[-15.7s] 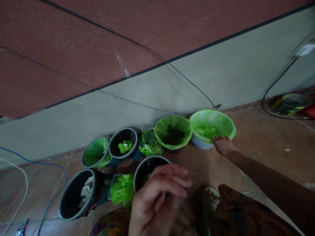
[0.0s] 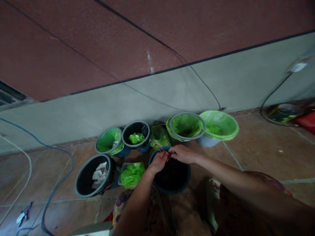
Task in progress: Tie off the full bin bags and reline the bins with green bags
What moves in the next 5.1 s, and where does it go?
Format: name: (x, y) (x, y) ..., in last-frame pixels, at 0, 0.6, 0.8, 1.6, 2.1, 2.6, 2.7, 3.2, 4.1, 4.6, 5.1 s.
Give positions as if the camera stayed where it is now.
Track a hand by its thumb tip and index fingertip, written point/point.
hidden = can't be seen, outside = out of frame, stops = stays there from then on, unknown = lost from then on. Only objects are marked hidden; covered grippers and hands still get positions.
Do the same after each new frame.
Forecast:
left hand: (170, 153)/(171, 160) (168, 158)/(172, 156) (166, 157)/(172, 153) (166, 154)/(167, 155) (160, 158)/(160, 163) (168, 156)/(167, 156) (170, 160)/(170, 159) (168, 158)/(170, 161) (166, 159)/(169, 158) (167, 157)/(167, 157) (164, 162)/(166, 162)
right hand: (173, 154)/(170, 157) (176, 156)/(170, 156) (172, 157)/(167, 158) (170, 153)/(168, 157) (178, 153)/(177, 156) (168, 155)/(169, 157) (166, 155)/(168, 158) (171, 155)/(169, 157) (169, 157)/(166, 160) (170, 158)/(168, 161) (176, 155)/(174, 156)

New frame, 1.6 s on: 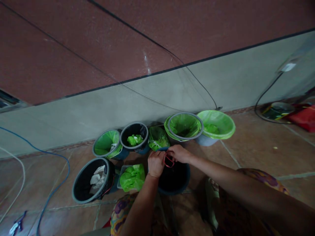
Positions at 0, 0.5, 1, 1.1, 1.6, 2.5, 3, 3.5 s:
left hand: (165, 155)/(166, 156) (160, 159)/(159, 164) (167, 157)/(166, 157) (169, 161)/(169, 159) (167, 159)/(169, 162) (165, 160)/(168, 159) (167, 158)/(166, 158) (163, 163)/(165, 163)
right hand: (169, 154)/(167, 158) (177, 154)/(176, 156) (167, 156)/(168, 158) (165, 157)/(167, 159) (170, 155)/(168, 158) (168, 158)/(165, 161) (170, 159)/(167, 162) (175, 155)/(173, 157)

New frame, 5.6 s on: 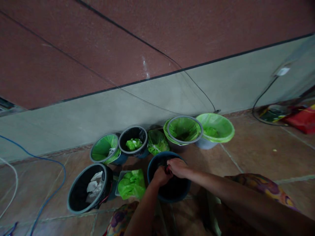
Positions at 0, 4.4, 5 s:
black drawstring bin bag: (171, 180) (157, 134) (157, 134)
green bin bag: (131, 184) (157, 154) (177, 163)
left hand: (172, 177)/(169, 170) (152, 151)/(152, 140) (138, 154)/(139, 158)
right hand: (171, 169)/(170, 170) (178, 148)/(176, 146) (204, 138)/(201, 137)

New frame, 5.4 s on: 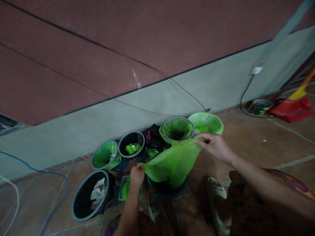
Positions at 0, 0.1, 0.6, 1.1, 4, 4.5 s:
green bin bag: (173, 163) (174, 167) (173, 167) (169, 170) (168, 177) hidden
left hand: (143, 166)/(145, 165) (152, 172)/(151, 163) (165, 165)/(166, 164) (149, 170)/(149, 168) (150, 180)/(151, 179) unknown
right hand: (194, 142)/(193, 142) (186, 154)/(184, 153) (172, 164)/(165, 150) (177, 154)/(177, 156) (178, 171)/(177, 166) unknown

